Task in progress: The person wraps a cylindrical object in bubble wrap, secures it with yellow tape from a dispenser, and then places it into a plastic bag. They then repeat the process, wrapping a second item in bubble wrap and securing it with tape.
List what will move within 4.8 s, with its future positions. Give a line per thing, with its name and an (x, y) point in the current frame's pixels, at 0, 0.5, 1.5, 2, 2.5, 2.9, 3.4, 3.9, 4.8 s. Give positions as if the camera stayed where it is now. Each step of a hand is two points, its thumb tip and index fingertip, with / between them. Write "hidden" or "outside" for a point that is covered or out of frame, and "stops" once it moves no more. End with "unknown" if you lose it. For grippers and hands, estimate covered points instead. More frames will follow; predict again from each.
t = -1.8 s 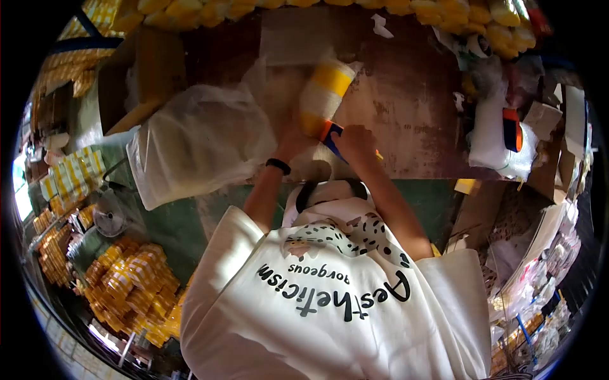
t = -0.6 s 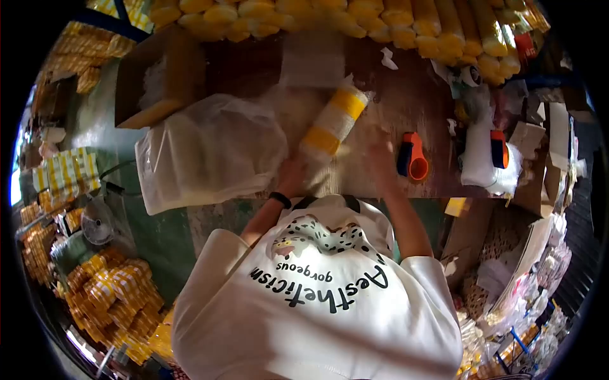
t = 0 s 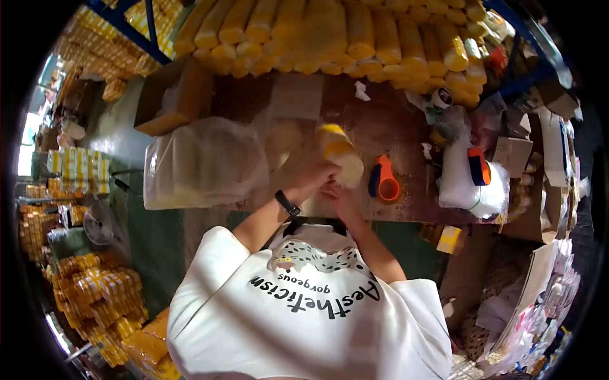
bubble-wrapped cylinder with yellow tape: (340, 156) (336, 165) (359, 173) (349, 175) (355, 174) (364, 176) (354, 178) (352, 176) (355, 185)
left hand: (336, 168)/(333, 178) (321, 171)/(317, 169) (337, 178)/(341, 170) (333, 175)/(332, 165) (343, 172)/(347, 165) (342, 184)/(349, 180) (342, 176)/(340, 170) (341, 169)/(329, 164) (354, 178)/(357, 167)
right hand: (331, 184)/(329, 177) (351, 165)/(353, 149) (383, 172)/(382, 176) (362, 180)/(367, 163) (378, 189)/(378, 181) (403, 171)/(409, 157) (374, 176)/(374, 170) (370, 166)/(377, 161) (362, 172)/(366, 166)

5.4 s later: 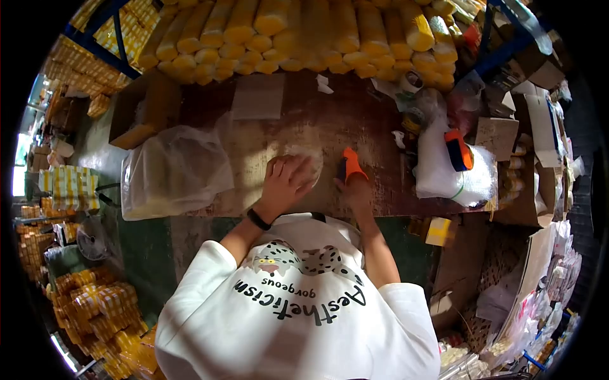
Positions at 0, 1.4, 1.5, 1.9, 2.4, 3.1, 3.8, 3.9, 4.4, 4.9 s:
orange and blue tape dispenser: (351, 169) (323, 241) (328, 238) (345, 231) (353, 163) (387, 167) (366, 179) stops
cut strip of yellow tape: hidden hidden hidden (306, 191) (340, 164) (269, 108) (306, 149) (312, 147) (382, 128) (361, 128)
left hand: (310, 179)/(311, 159) (324, 223)/(321, 221) (321, 213)/(320, 212) (282, 178)/(280, 178) (359, 213)/(361, 207) (261, 91)/(251, 73) (298, 138)/(294, 121) (296, 135)/(292, 115) (294, 173)/(295, 156) (308, 160)/(302, 151)
right hand: (342, 182)/(352, 181) (330, 264)/(330, 237) (333, 260)/(335, 233) (344, 250)/(361, 233) (362, 178)/(364, 188) (376, 170)/(391, 165) (314, 157)/(317, 162) (327, 158)/(330, 161) (340, 162)/(366, 127) (320, 163)/(348, 136)

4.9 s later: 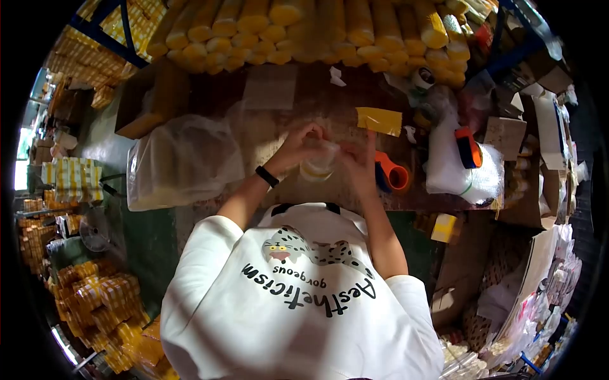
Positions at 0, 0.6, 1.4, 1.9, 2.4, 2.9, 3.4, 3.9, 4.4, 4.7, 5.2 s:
bubble-wrapped cylinder with yellow tape: (319, 160) (312, 149) (324, 150) (317, 149) (321, 155) (328, 157) (326, 156) (312, 148) (299, 138) (308, 143) (305, 155)
orange and blue tape dispenser: (390, 174) (390, 174) (390, 174) (390, 174) (390, 174) (390, 174) (389, 169) (394, 170) (396, 192) (400, 196) (340, 145)
cut strip of yellow tape: (379, 121) (361, 114) (331, 139) (325, 140) (327, 150) (331, 154) (332, 152) (311, 130) (282, 114) (285, 125) hidden
left hand: (326, 151)/(320, 142) (325, 165)/(325, 147) (327, 140)/(306, 115) (325, 139)/(310, 116) (330, 154)/(311, 124) (328, 153)/(315, 127) (346, 194)/(358, 175) (331, 127)/(323, 108) (302, 156)/(321, 149) (315, 165)/(336, 142) (292, 161)/(293, 141)
right hand: (337, 154)/(366, 128) (348, 144)/(364, 121) (331, 151)/(334, 149) (382, 165)/(372, 160) (330, 131)/(326, 133) (334, 147)/(336, 146) (379, 173)/(394, 167) (386, 176)/(397, 172) (387, 201)/(393, 194) (389, 204)/(395, 199) (332, 163)/(342, 155)

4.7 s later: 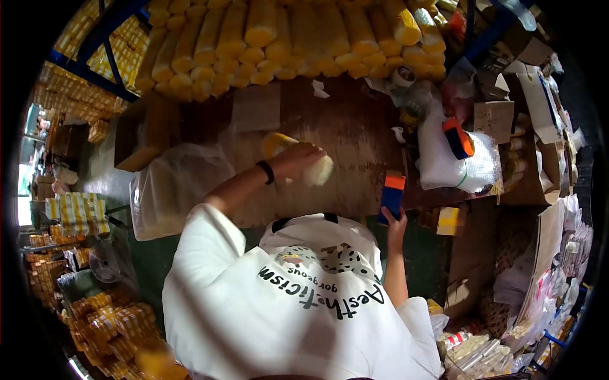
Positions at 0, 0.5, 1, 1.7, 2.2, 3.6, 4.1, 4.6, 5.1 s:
bubble-wrapped cylinder with yellow tape: (298, 159) (294, 171) (299, 156) (309, 143) (277, 187) (274, 198) (274, 186) (259, 182) (259, 182)
orange and blue tape dispenser: (392, 198) (325, 158) (339, 150) (372, 161) (372, 161) (310, 211) (317, 212) (311, 232) (303, 233)
left hand: (307, 179)/(324, 155) (283, 179)/(282, 159) (293, 149)/(274, 140) (316, 158)/(291, 120) (268, 178)/(265, 170) (280, 193)/(277, 181) (274, 174)/(279, 164) (281, 201)/(292, 194) (239, 116)/(245, 116)
right hand: (384, 206)/(390, 201) (322, 176)/(331, 166) (331, 168)/(342, 156) (326, 157)/(332, 137) (284, 192)/(286, 187) (314, 241)/(314, 228) (320, 237)/(323, 227) (318, 255)/(320, 231) (312, 258)/(316, 245)

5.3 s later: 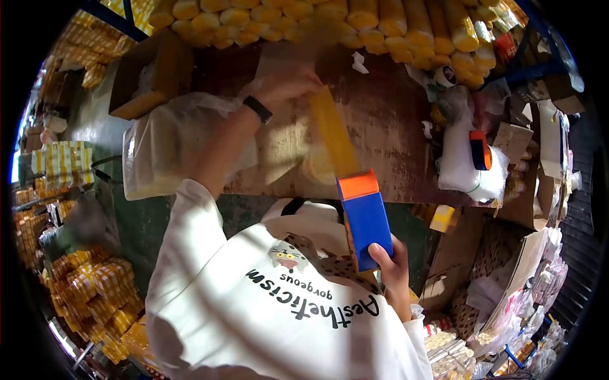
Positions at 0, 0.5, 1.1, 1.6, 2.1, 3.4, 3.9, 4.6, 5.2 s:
bubble-wrapped cylinder with yellow tape: (323, 164) (323, 164) (339, 169) (340, 165) (335, 149) (314, 141) (315, 132) (296, 139) (299, 141)
orange and blue tape dispenser: (364, 220) (352, 232) (352, 237) (352, 235) (338, 195) (335, 205) (344, 196) (326, 174) (331, 211)
left hand: (322, 87)/(319, 89) (322, 128)/(324, 130) (331, 190)/(342, 145) (335, 186)/(333, 142) (323, 160)/(332, 124) (314, 103)/(308, 101) (302, 137)/(302, 116) (318, 163)/(305, 136) (306, 115)/(308, 120)
right hand: (370, 246)/(365, 234) (355, 253)/(353, 246) (353, 259)/(351, 253) (350, 257)/(355, 253) (336, 207)/(339, 208) (336, 214)/(337, 220) (351, 208)/(340, 213) (364, 164)/(347, 159) (340, 218)/(334, 217)

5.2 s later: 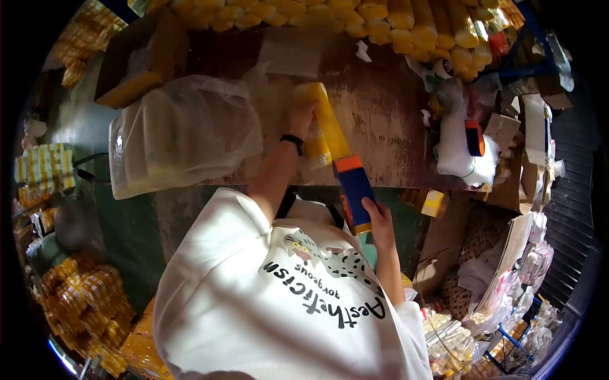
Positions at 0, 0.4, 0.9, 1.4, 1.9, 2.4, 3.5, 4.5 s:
bubble-wrapped cylinder with yellow tape: (315, 124) (316, 125) (318, 127) (327, 124) (341, 135) (317, 109) (305, 86) (307, 80)
orange and blue tape dispenser: (355, 194) (339, 197) (334, 191) (338, 190) (361, 171) (356, 182) (315, 80) (313, 82)
left hand: (317, 99)/(318, 104) (315, 103)/(314, 105) (311, 108)/(305, 99) (326, 148)/(346, 151) (335, 167)/(358, 122) (309, 126)/(328, 87) (291, 28)/(299, 30) (299, 28)/(308, 35)
right hand: (364, 201)/(355, 200) (345, 206)/(343, 208) (337, 200)/(337, 203) (340, 199)/(341, 199) (370, 183)/(369, 189) (362, 190)/(363, 186) (314, 76)/(325, 90) (311, 86)/(326, 64)

